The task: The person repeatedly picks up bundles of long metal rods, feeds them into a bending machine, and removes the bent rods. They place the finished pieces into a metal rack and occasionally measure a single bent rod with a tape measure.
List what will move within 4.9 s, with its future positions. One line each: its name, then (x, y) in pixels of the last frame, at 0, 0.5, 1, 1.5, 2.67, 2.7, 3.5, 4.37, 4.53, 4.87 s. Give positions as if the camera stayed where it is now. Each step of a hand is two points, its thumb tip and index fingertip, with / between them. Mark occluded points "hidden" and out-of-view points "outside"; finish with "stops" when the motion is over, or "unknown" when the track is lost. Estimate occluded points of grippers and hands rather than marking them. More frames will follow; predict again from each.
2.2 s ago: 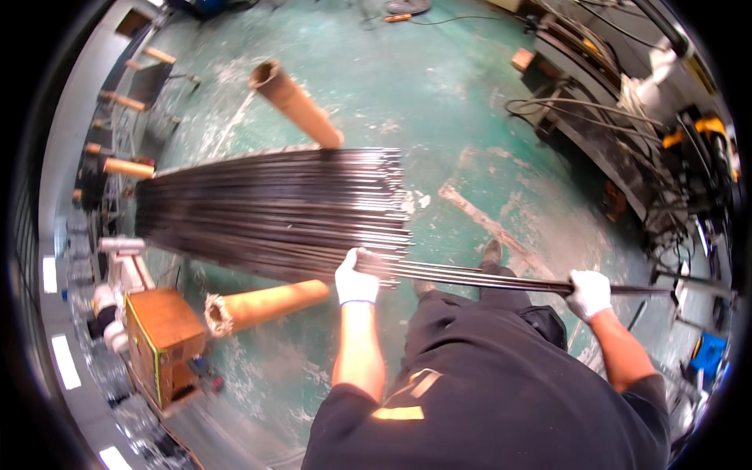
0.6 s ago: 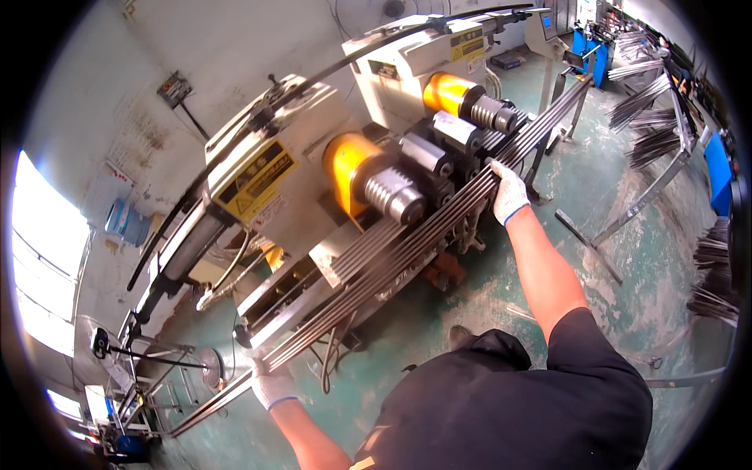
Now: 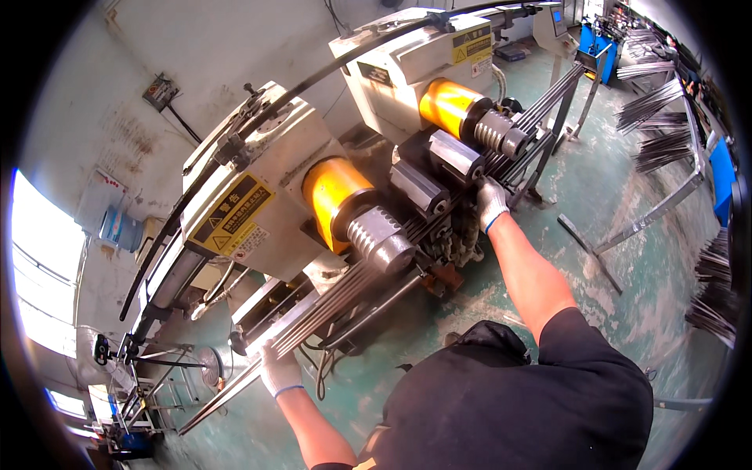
bundle of long metal rods: (423, 230) (429, 227) (447, 205) (428, 229) (334, 308) (339, 305) (416, 226) stops
left hand: (259, 347)/(268, 339) (248, 352)/(253, 343) (284, 322)/(288, 312) (268, 344)/(276, 332) (189, 415)/(188, 404) (189, 414)/(188, 403) (254, 422)/(270, 412) (336, 356)/(344, 355) (342, 359)/(348, 360) (301, 363)/(308, 368)
right hand: (475, 173)/(469, 171) (473, 167)/(466, 177) (470, 174)/(467, 183) (483, 162)/(475, 171) (502, 320)/(498, 326) (500, 322)/(496, 327) (477, 303)/(479, 309) (517, 328)/(518, 336) (525, 337)/(526, 346) (515, 312)/(520, 316)

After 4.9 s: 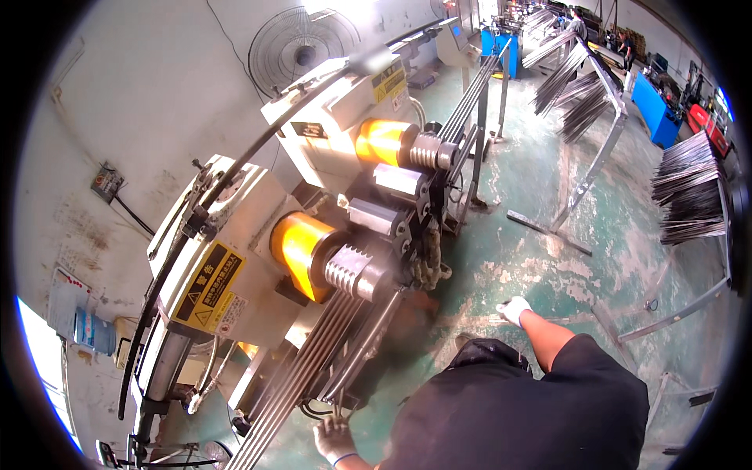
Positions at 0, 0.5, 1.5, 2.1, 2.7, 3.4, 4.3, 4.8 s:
bundle of long metal rods: (382, 249) (382, 249) (386, 231) (386, 231) (406, 247) (400, 245) (404, 238) (400, 235)
left hand: (315, 424)/(324, 426) (262, 426)/(261, 424) (172, 198)/(147, 181) (202, 172)/(187, 149) (226, 156)/(211, 152) (211, 172)/(192, 165) (194, 176)/(180, 167) (167, 190)/(159, 186)
right hand: (500, 308)/(506, 309) (456, 237)/(457, 234) (393, 187)/(391, 187) (393, 188)/(387, 187) (403, 178)/(404, 173) (398, 182)/(396, 177) (409, 207)/(400, 200) (399, 200)/(392, 200)

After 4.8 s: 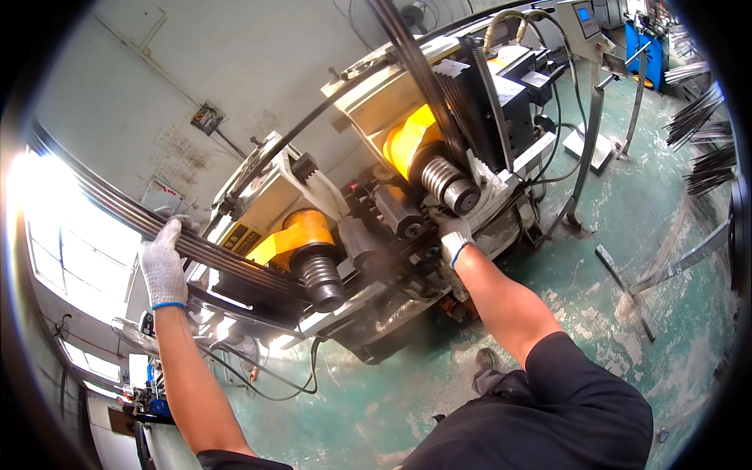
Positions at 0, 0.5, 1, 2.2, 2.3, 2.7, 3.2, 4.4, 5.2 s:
bundle of long metal rods: (397, 256) (629, 326) hidden hidden hidden hidden hidden hidden hidden
single U-shaped metal rod: hidden hidden hidden (619, 440) (605, 458) outside outside hidden hidden
left hand: (171, 222)/(171, 214) (324, 393)/(342, 382) (615, 358)/(618, 356) (591, 443)/(587, 441) (571, 468)/(565, 467) outside outside unknown
right hand: (432, 212)/(427, 208) (637, 285)/(634, 285) unknown

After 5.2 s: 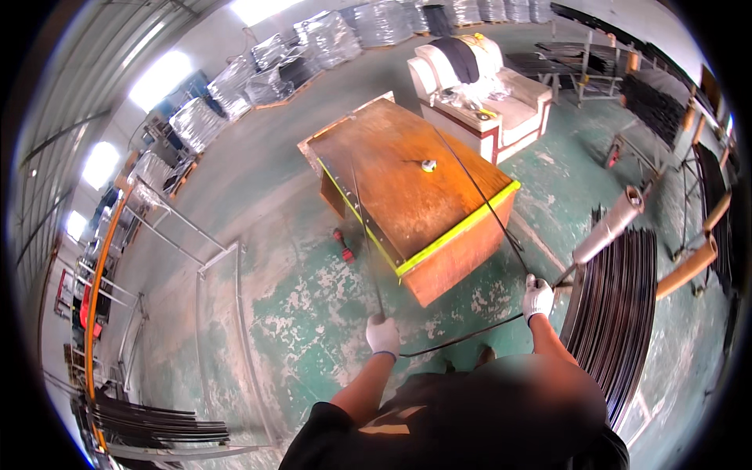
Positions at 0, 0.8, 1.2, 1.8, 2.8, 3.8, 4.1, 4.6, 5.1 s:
single U-shaped metal rod: (462, 338) (461, 243) (466, 240) (468, 240) (469, 239) (442, 229) (447, 233) (462, 235) (469, 243)
left hand: (388, 318)/(385, 313) (406, 239)/(401, 235) (431, 253)/(430, 250) (430, 250)/(431, 250) (434, 243)/(431, 246) (382, 161)/(378, 155) (390, 228)/(384, 225) (427, 243)/(426, 242) (431, 249)/(431, 251)
right hand: (530, 274)/(532, 284) (491, 195)/(491, 190) (490, 198)/(489, 191) (493, 200)/(494, 195) (491, 196)/(494, 196) (459, 184)/(462, 193) (475, 171)/(480, 180) (483, 190)/(484, 186) (494, 201)/(495, 197)

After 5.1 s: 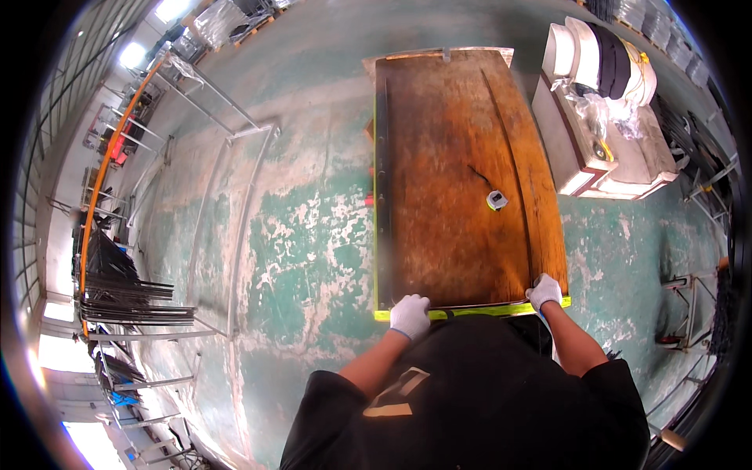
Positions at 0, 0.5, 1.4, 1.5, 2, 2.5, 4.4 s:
tape measure: (496, 201) (496, 201) (360, 296) (352, 293) (316, 278) (232, 231) (310, 104)
left hand: (425, 309)/(425, 309) (423, 305)/(424, 303) (359, 308)/(362, 277) (351, 318)/(361, 286) (313, 296)/(316, 273) (251, 244)/(252, 247) (316, 105)/(312, 111)
right hand: (531, 291)/(537, 285) (532, 282)/(542, 275) (368, 306)/(373, 295) (347, 315)/(354, 303) (300, 289)/(311, 286) (469, 151)/(473, 159) (482, 117)/(512, 116)

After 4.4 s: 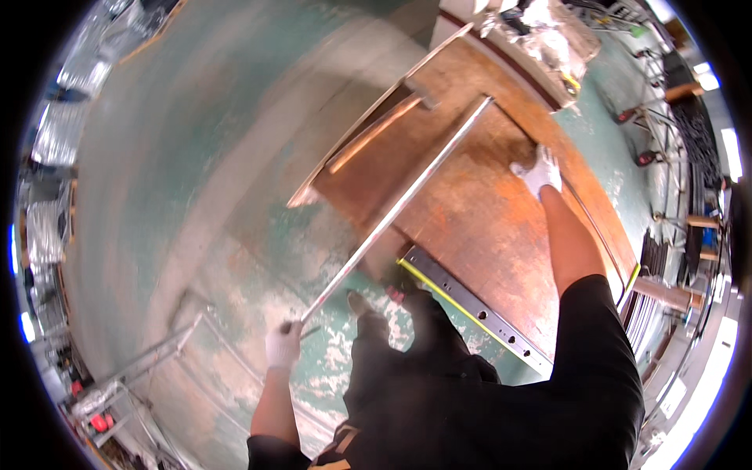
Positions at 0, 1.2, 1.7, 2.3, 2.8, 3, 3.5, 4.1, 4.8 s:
single U-shaped metal rod: (623, 300) (623, 300) (619, 321) (658, 393) outside outside outside outside outside
tape measure: (289, 328) (318, 326) (386, 267) (454, 284) (514, 297) (514, 297) hidden hidden hidden
left hand: (298, 323)/(297, 328) (333, 322)/(331, 321) (404, 268)/(396, 268) (494, 259)/(499, 241) (496, 410)/(502, 404) (501, 421)/(507, 412) outside outside outside
right hand: (514, 164)/(542, 142) (512, 162)/(542, 141) (573, 198)/(578, 193) (652, 273)/(651, 258) unknown

